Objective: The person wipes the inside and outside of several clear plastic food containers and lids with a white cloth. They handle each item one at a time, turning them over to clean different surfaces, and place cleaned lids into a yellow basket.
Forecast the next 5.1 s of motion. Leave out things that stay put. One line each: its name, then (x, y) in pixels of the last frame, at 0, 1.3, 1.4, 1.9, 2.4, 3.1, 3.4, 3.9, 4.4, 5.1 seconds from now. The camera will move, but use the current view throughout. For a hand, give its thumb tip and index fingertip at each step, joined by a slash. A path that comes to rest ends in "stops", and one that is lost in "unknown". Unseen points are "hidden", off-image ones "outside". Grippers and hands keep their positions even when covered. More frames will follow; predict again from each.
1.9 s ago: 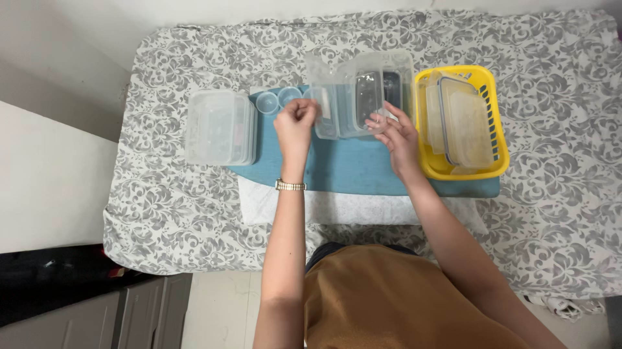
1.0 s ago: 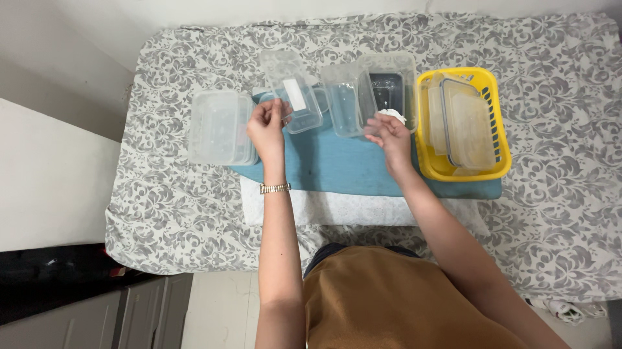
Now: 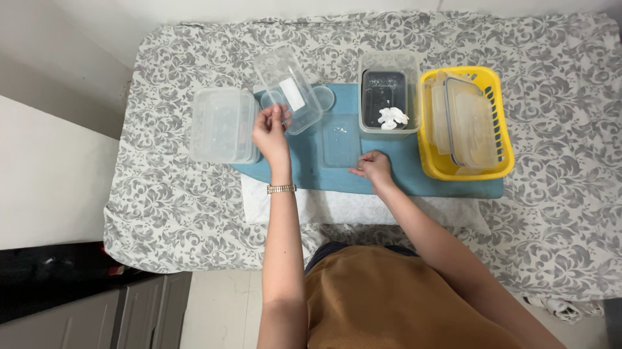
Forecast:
clear plastic container with white label: (289, 90) (341, 94) (340, 95) (345, 97) (358, 100) (369, 113) (366, 109) (362, 104) (372, 116) (361, 95)
crumpled white cloth: (393, 117) (381, 125) (383, 116) (339, 128) (342, 127) (346, 113) (343, 135) (346, 131) (354, 86) (346, 132)
left hand: (275, 107)/(279, 106) (317, 108)/(322, 103) (317, 108)/(321, 103) (321, 108)/(327, 106) (333, 118)/(333, 98) (342, 124)/(342, 105) (334, 117)/(338, 100) (334, 113)/(336, 98) (343, 119)/(346, 102) (333, 107)/(334, 91)
right hand: (360, 162)/(360, 159) (391, 125)/(384, 122) (392, 118)/(385, 113) (354, 128)/(342, 116) (347, 139)/(335, 121) (357, 112)/(342, 99) (354, 139)/(339, 127) (356, 140)/(341, 132) (364, 95)/(352, 88) (350, 140)/(345, 131)

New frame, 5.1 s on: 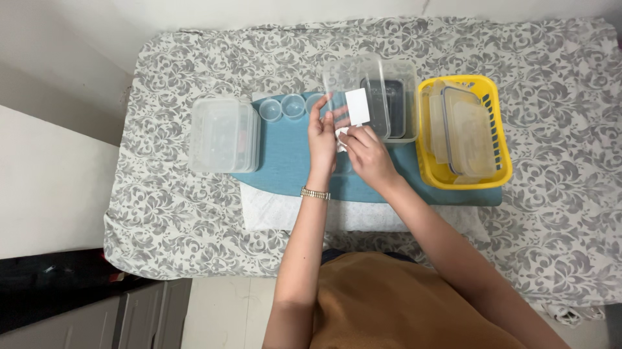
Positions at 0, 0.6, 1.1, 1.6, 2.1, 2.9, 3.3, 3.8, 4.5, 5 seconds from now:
clear plastic container with white label: (357, 100) (346, 91) (358, 93) (354, 85) (341, 77) (345, 64) (338, 65) (339, 70) (347, 78) (346, 65)
crumpled white cloth: (342, 137) (373, 119) (355, 130) (347, 132) (375, 109) (346, 115) (366, 92) (337, 111) (369, 83) (339, 111)
left hand: (329, 112)/(330, 96) (320, 106)/(327, 95) (329, 110)/(344, 100) (327, 109)/(341, 94) (318, 102)/(333, 87) (321, 91)/(330, 75) (318, 89)/(328, 73) (317, 91)/(323, 72) (326, 98)/(337, 82) (321, 89)/(329, 72)
right hand: (346, 144)/(341, 136) (378, 125)/(375, 116) (361, 137)/(357, 126) (352, 142)/(346, 131) (382, 114)/(377, 105) (356, 120)/(348, 110) (375, 94)/(369, 85) (347, 116)/(340, 104) (377, 87)/(372, 78) (345, 124)/(337, 114)

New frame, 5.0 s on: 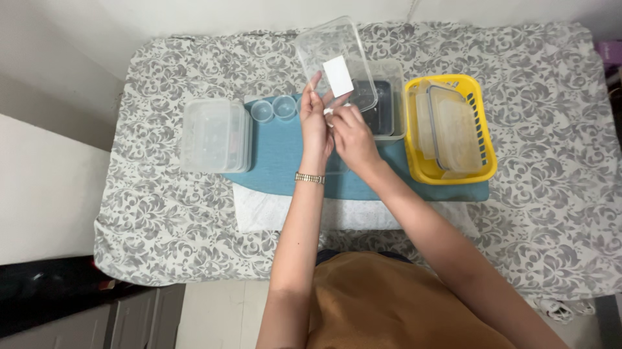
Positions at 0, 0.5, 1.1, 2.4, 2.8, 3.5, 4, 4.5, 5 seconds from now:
clear plastic container with white label: (336, 69) (332, 75) (339, 74) (329, 77) (339, 90) (339, 89) (343, 97) (351, 99) (354, 110)
crumpled white cloth: (329, 114) (363, 88) (330, 120) (341, 121) (363, 97) (370, 97) (373, 111) (342, 117) (358, 86)
left hand: (311, 93)/(319, 76) (311, 97)/(319, 80) (314, 101)/(322, 84) (306, 106)/(312, 89) (314, 108)/(324, 94) (313, 108)/(322, 93) (325, 104)/(321, 86) (335, 109)/(324, 86) (335, 117)/(327, 95)
right hand: (335, 127)/(328, 117) (373, 96)/(366, 87) (338, 130)/(330, 119) (353, 129)/(347, 123) (375, 102)/(371, 94) (370, 98)/(367, 96) (381, 114)/(375, 108) (352, 121)/(346, 113) (367, 90)/(360, 81)

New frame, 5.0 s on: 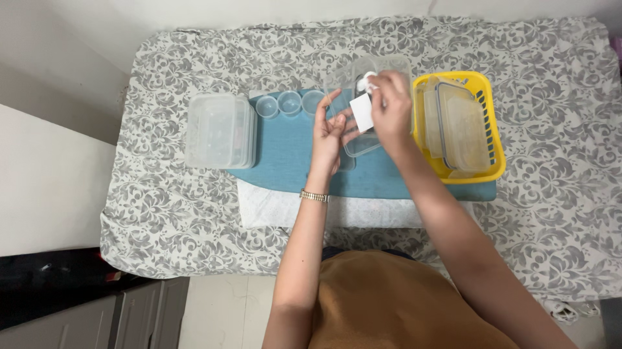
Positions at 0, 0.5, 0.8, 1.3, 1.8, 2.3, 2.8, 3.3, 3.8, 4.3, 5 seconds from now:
clear plastic container with white label: (363, 108) (365, 107) (370, 113) (367, 107) (371, 111) (366, 114) (375, 119) (376, 114) (378, 111) (376, 114) (370, 109)
crumpled white cloth: (367, 83) (341, 96) (354, 81) (335, 101) (342, 88) (382, 75) (373, 89) (365, 101) (361, 109) (367, 97) (386, 87)
left hand: (344, 115)/(337, 92) (346, 116)/(335, 91) (350, 118)/(342, 93) (344, 115)/(336, 90) (349, 119)/(338, 99) (348, 120)/(342, 95) (345, 115)/(339, 90) (346, 119)/(349, 104) (349, 124)/(350, 95) (349, 125)/(354, 99) (336, 120)/(337, 102)
right hand: (377, 88)/(370, 78) (353, 104)/(345, 95) (366, 86)/(356, 75) (346, 115)/(335, 99) (356, 95)/(343, 83) (388, 78)/(384, 71) (386, 91)/(374, 82) (377, 105)/(368, 97) (363, 112)/(360, 107) (369, 99)/(368, 94) (390, 89)/(387, 84)

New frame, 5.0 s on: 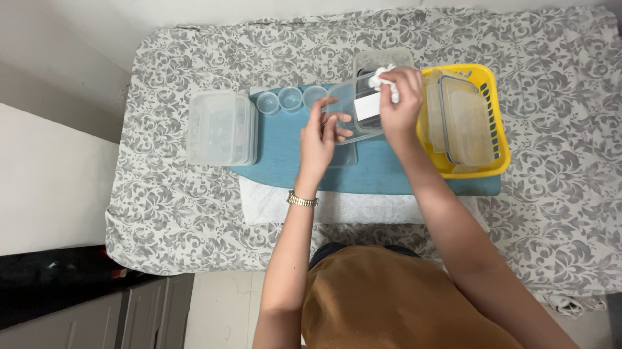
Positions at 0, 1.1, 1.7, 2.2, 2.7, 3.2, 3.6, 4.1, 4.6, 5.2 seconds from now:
clear plastic container with white label: (367, 105) (354, 113) (360, 104) (357, 111) (364, 109) (355, 109) (363, 110) (371, 111) (364, 112) (351, 113)
crumpled white cloth: (383, 81) (364, 105) (354, 108) (344, 104) (331, 86) (362, 102) (346, 96) (345, 89) (346, 95) (360, 103)
left hand: (333, 116)/(334, 98) (354, 103)/(360, 95) (360, 143)/(374, 116) (353, 132)/(370, 109) (338, 115)/(350, 90) (365, 131)/(383, 110) (352, 123)/(370, 101) (345, 116)/(367, 91) (354, 116)/(367, 99) (367, 129)/(379, 110)
right hand: (387, 83)/(384, 78) (370, 115)/(389, 77) (393, 101)/(390, 90) (393, 107)/(389, 100) (399, 106)/(397, 100) (391, 107)/(390, 99) (397, 108)/(394, 101) (407, 108)/(404, 102) (397, 107)/(393, 101) (390, 105)/(387, 100)

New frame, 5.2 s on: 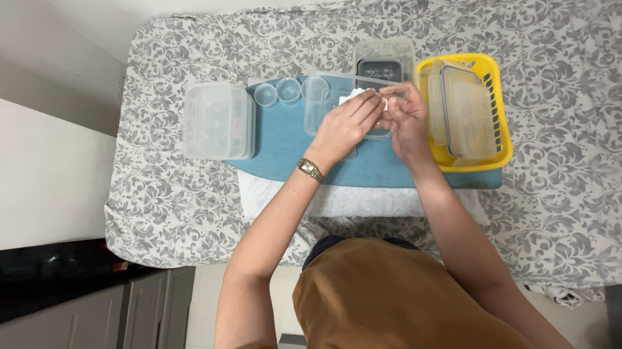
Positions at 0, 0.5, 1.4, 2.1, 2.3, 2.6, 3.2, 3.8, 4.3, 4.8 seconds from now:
clear plastic container with white label: (351, 106) (366, 104) (361, 104) (365, 105) (365, 105) (363, 105) (360, 91) (369, 92) (361, 107) (370, 98)
crumpled white cloth: (361, 95) (338, 85) (383, 89) (337, 76) (338, 75) (342, 74) (389, 110) (345, 100) (373, 99) (380, 101)
left hand: (367, 121)/(380, 102) (349, 111)/(361, 91) (379, 111)/(390, 87) (324, 86)/(334, 70) (326, 89)/(334, 70) (342, 94)/(349, 75) (379, 126)/(387, 112) (333, 112)/(345, 97) (370, 99)/(364, 95) (328, 96)/(323, 92)
right hand: (391, 97)/(388, 92) (402, 99)/(398, 93) (397, 99)/(397, 92) (400, 97)/(395, 93) (400, 97)/(395, 91) (398, 97)/(394, 93) (400, 89)/(396, 80) (403, 86)/(398, 79) (380, 99)/(378, 81) (385, 101)/(386, 93)

